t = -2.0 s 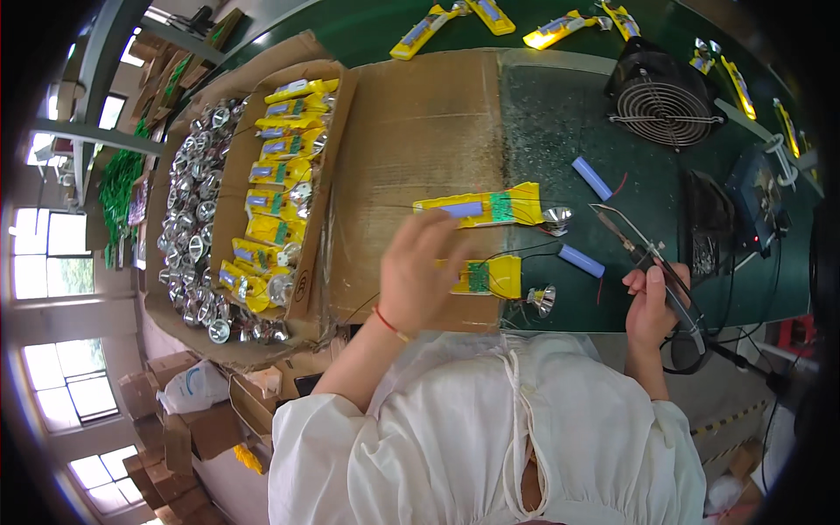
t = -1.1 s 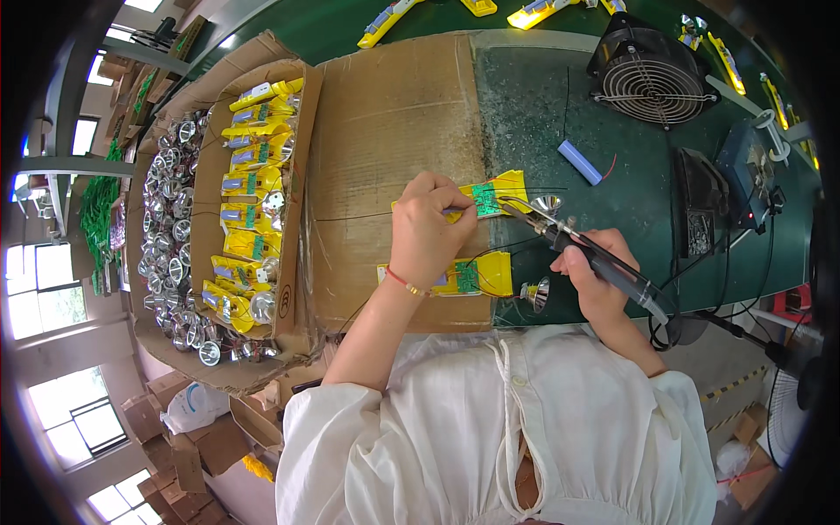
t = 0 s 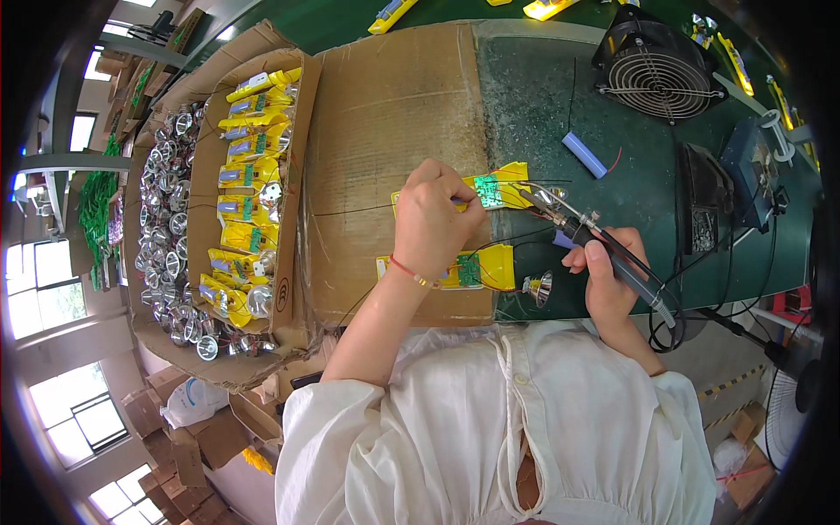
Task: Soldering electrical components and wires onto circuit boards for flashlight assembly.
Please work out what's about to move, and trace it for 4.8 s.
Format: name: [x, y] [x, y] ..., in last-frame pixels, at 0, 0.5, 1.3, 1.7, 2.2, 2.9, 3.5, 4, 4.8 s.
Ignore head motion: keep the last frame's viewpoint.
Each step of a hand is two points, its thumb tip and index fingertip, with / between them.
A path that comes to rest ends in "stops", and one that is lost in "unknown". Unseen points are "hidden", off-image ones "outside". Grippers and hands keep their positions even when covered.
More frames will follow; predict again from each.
soldering iron: [604, 249] [616, 256] [597, 249] [595, 250] [606, 251] [642, 224] [602, 239] [640, 255] [576, 303]
yellow flashlight assembly: [467, 193] [465, 195] [465, 194] [465, 194] [465, 196] [434, 146] [304, 23] [315, 80] [315, 80]
yellow flashlight assembly: [451, 269] [451, 269] [451, 269] [451, 269] [451, 269] [451, 269] [451, 269] [450, 260] [451, 246]
left hand: [473, 200]/[468, 198] [400, 217]/[386, 226] [470, 211]/[469, 205] [469, 210]/[468, 204] [470, 207]/[468, 206] [409, 182]/[406, 151] [347, 39]/[327, 16] [431, 288]/[423, 237] [460, 255]/[466, 245]
right hand: [591, 241]/[594, 234] [608, 246]/[611, 239] [579, 239]/[584, 235] [572, 240]/[578, 235] [591, 239]/[596, 233] [642, 225]/[640, 218] [588, 236]/[592, 205] [630, 251]/[643, 222] [563, 303]/[569, 282]

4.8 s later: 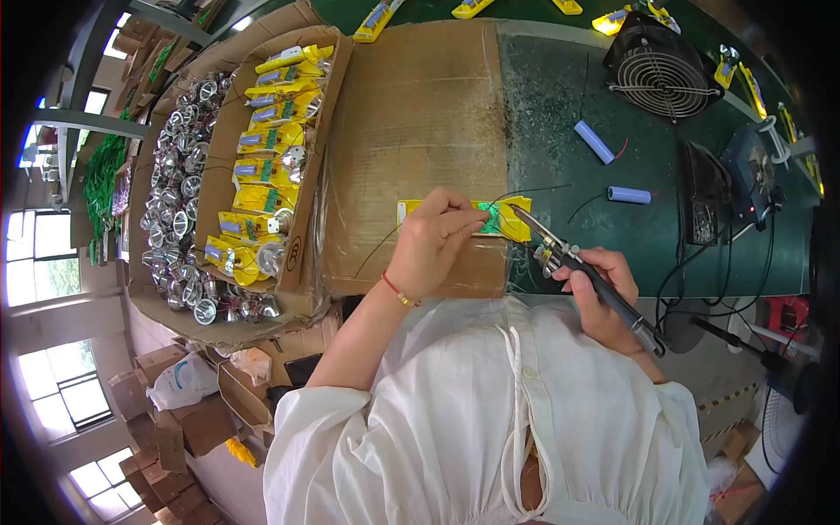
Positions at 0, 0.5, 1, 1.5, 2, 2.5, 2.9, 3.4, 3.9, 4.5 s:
soldering iron: [587, 273] [586, 276] [583, 274] [587, 269] [600, 265] [607, 266] [605, 263] [591, 274] [587, 273] [593, 267]
left hand: [475, 223]/[482, 213] [470, 221]/[472, 212] [468, 219]/[473, 213] [469, 220]/[472, 218] [460, 213]/[463, 211] [466, 218]/[468, 212] [365, 243]/[380, 242] [466, 224]/[469, 216] [471, 232]/[472, 228] [471, 231]/[472, 226]
right hand: [574, 273]/[580, 252] [567, 272]/[573, 260] [560, 267]/[566, 260] [563, 266]/[571, 259] [583, 257]/[587, 247] [595, 260]/[598, 250] [599, 255]/[603, 244] [576, 271]/[582, 259] [564, 267]/[572, 263] [581, 262]/[587, 255]

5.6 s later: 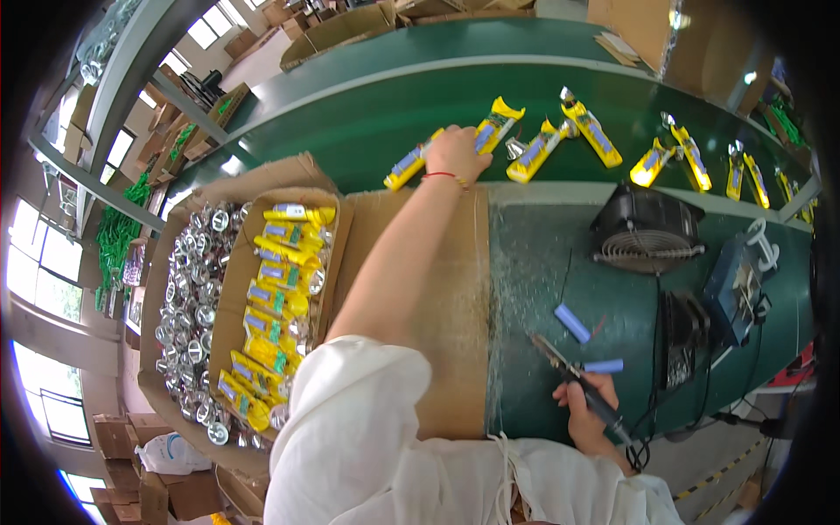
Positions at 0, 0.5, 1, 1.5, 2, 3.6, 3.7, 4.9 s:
soldering iron: [585, 391] [584, 387] [587, 384] [588, 383] [587, 385] [601, 365] [600, 364] [589, 405]
yellow flashlight assembly: [412, 163] [412, 163] [431, 157] [439, 154] [440, 155] [458, 130] stops
yellow flashlight assembly: [491, 131] [524, 136] stops
left hand: [487, 155]/[472, 140] [375, 159]/[379, 150] [390, 183]/[400, 175] [400, 181]/[401, 176] [408, 186]/[407, 183] [218, 367]/[226, 347] [219, 382]/[227, 359] [275, 389]/[272, 355]
right hand: [571, 384]/[578, 372] [572, 386]/[582, 377] [576, 381]/[582, 372] [576, 378]/[582, 371] [570, 378]/[577, 372] [595, 362]/[593, 357] [594, 363]/[592, 357] [570, 396]/[573, 391]

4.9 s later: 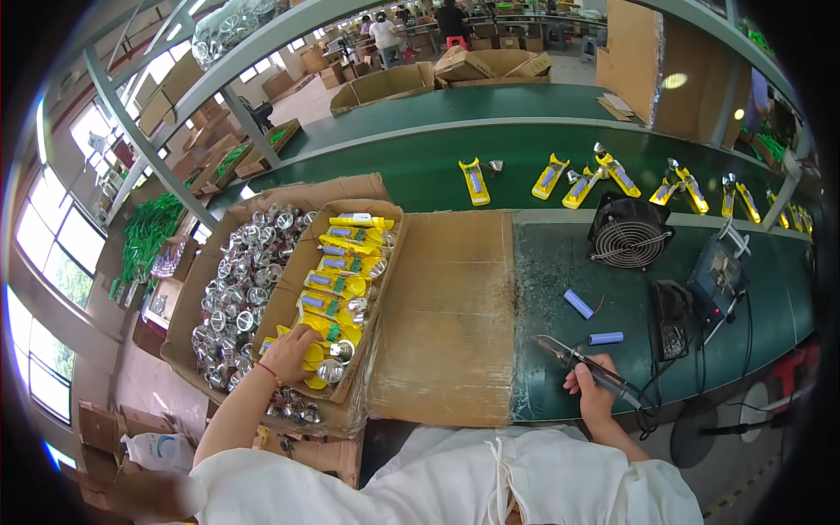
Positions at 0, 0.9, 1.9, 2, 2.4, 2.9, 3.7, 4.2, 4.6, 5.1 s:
soldering iron: [597, 371] hidden [595, 376] [594, 377] [595, 369] [610, 367] [615, 366] [605, 360] [597, 376] [572, 387]
yellow flashlight assembly: [299, 361] [300, 357] [302, 346] [302, 345] [290, 301] [468, 324] [468, 324] [472, 328] [482, 352] [480, 356]
yellow flashlight assembly: hidden hidden hidden hidden [296, 329] [477, 291] stops
yellow flashlight assembly: hidden hidden hidden hidden hidden [475, 283] [466, 250] [472, 245] stops
left hand: [314, 370]/[318, 336] [312, 367]/[317, 338] [310, 354]/[313, 328] [309, 352]/[310, 327] [298, 315]/[294, 282] [476, 309]/[485, 270] [500, 285]/[512, 234] [451, 356]/[457, 324] [466, 378]/[473, 371] [481, 363]/[481, 356]

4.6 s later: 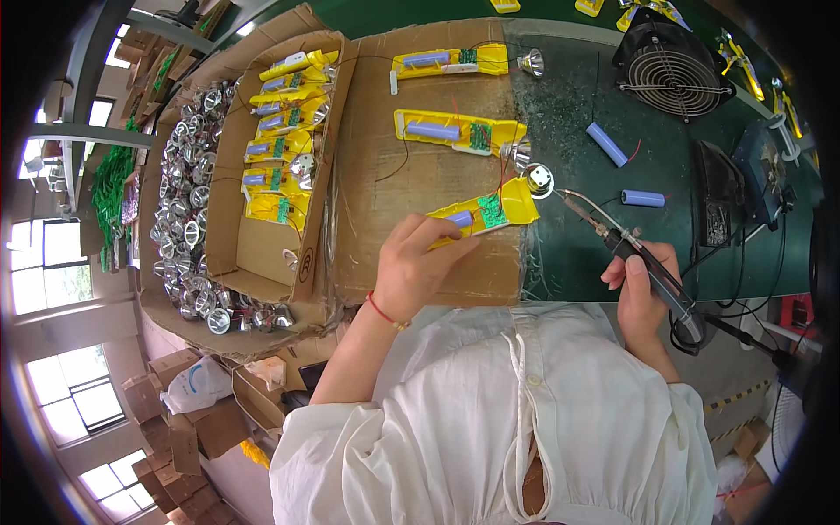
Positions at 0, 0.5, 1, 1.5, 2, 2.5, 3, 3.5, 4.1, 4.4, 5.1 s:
soldering iron: [637, 260] [605, 272] [595, 270] [602, 271] [615, 273] [617, 272] [605, 272] [601, 269] [619, 265] [639, 244] [642, 240]
yellow flashlight assembly: [478, 215] [476, 221] [473, 220] [474, 222] [471, 223] [472, 223] [476, 219] [475, 221] [473, 220] [478, 217] outside
left hand: [460, 247]/[469, 237] [479, 225]/[478, 216] [480, 231]/[478, 226] [482, 230]/[478, 227] [486, 231]/[479, 227] [427, 264]/[429, 246] [480, 236]/[481, 228] [484, 241]/[484, 237] [484, 239]/[484, 236] [446, 251]/[451, 212] [441, 14]/outside
right hand: [633, 253]/[635, 244] [583, 268]/[591, 251] [573, 268]/[581, 257] [581, 263]/[588, 254] [597, 263]/[603, 254] [596, 269]/[603, 257] [586, 267]/[592, 258] [582, 262]/[588, 257] [605, 257]/[611, 249] [631, 239]/[635, 233] [629, 234]/[638, 234]

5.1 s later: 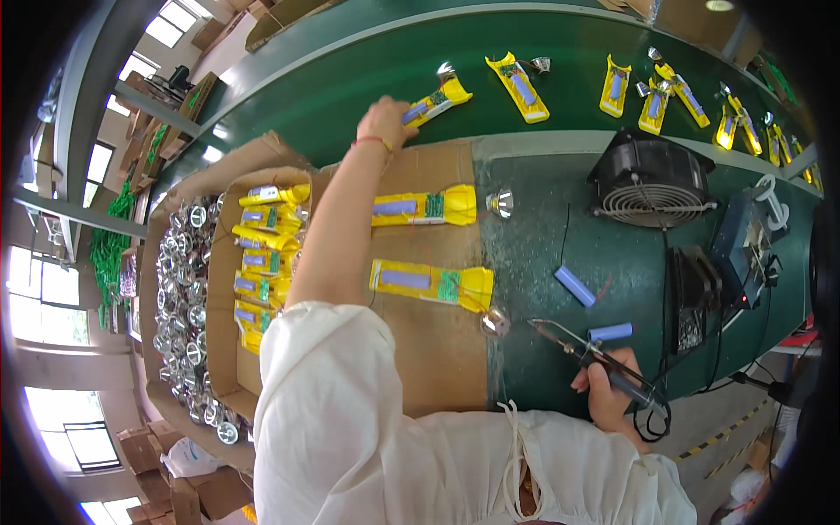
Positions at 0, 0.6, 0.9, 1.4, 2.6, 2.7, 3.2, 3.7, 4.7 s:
soldering iron: [608, 365] [618, 361] [615, 365] [613, 362] [622, 361] [624, 362] [608, 372] [603, 378] [572, 367]
yellow flashlight assembly: [430, 105] [450, 128] stops
yellow flashlight assembly: [432, 283] [441, 354] [449, 410] stops
yellow flashlight assembly: [420, 206] [420, 206] [420, 206] [420, 206] [436, 229] [449, 251] [468, 314] stops
left hand: [415, 122]/[409, 98] [425, 355]/[435, 316] [362, 212]/[356, 198] [367, 185]/[365, 182] [381, 222]/[382, 219] [391, 249]/[388, 238] [409, 302]/[403, 295] [424, 372]/[426, 364] [473, 326]/[471, 323]
right hand: [594, 362]/[604, 357] [604, 357]/[611, 348] [603, 358]/[609, 351] [601, 353]/[607, 347] [612, 352]/[614, 346] [615, 356]/[619, 349] [597, 369]/[604, 360] [591, 374]/[598, 366] [553, 360]/[561, 353]

